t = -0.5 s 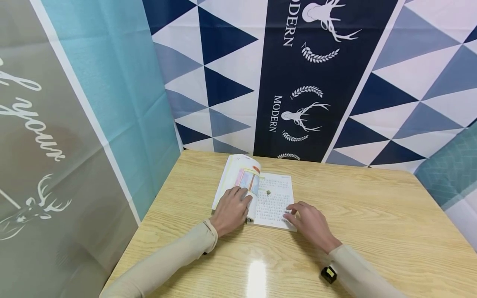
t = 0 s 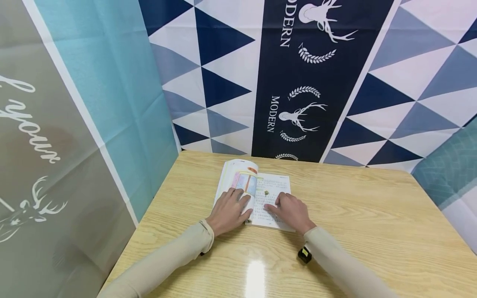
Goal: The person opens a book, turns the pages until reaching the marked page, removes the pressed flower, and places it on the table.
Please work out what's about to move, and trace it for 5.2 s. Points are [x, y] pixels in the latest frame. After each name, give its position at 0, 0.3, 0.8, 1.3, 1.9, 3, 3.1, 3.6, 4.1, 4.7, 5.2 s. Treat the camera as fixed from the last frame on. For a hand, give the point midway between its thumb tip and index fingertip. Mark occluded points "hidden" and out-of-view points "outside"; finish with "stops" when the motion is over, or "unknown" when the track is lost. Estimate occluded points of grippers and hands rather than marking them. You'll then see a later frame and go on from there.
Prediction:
small pressed flower: [266, 194] [266, 194] [267, 194] [271, 194] [263, 197] [265, 193] [265, 193] [271, 189] [274, 189] [278, 188] [283, 188]
right hand: [280, 207] [279, 204] [284, 203] [276, 202] [284, 204] [283, 201] [284, 202] [290, 200] [294, 201] [297, 201] [302, 200]

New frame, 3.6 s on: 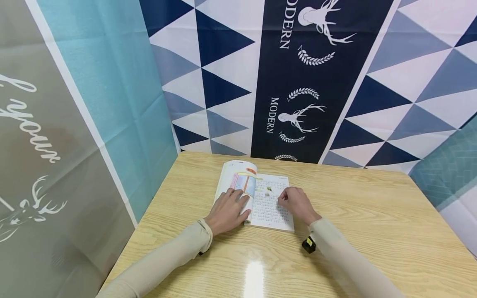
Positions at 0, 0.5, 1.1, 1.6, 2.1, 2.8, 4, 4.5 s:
small pressed flower: [270, 190] [273, 190] [277, 189] [282, 189] [287, 188] [296, 190] [309, 197] [312, 201]
right hand: [289, 201] [293, 201] [296, 201] [301, 200] [307, 200] [315, 203] [327, 211] [328, 215]

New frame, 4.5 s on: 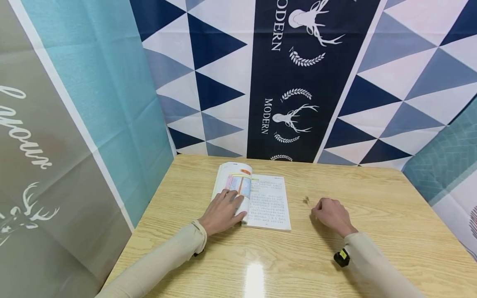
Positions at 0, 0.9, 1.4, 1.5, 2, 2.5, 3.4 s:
purple-covered book: [250, 198] [250, 198] [251, 197] [251, 197] [255, 195] [267, 195] [267, 199]
left hand: [252, 205] [252, 204] [240, 197] [238, 196] [243, 189] [277, 201] [287, 227]
right hand: [324, 213] [326, 213] [298, 222] [296, 226] stops

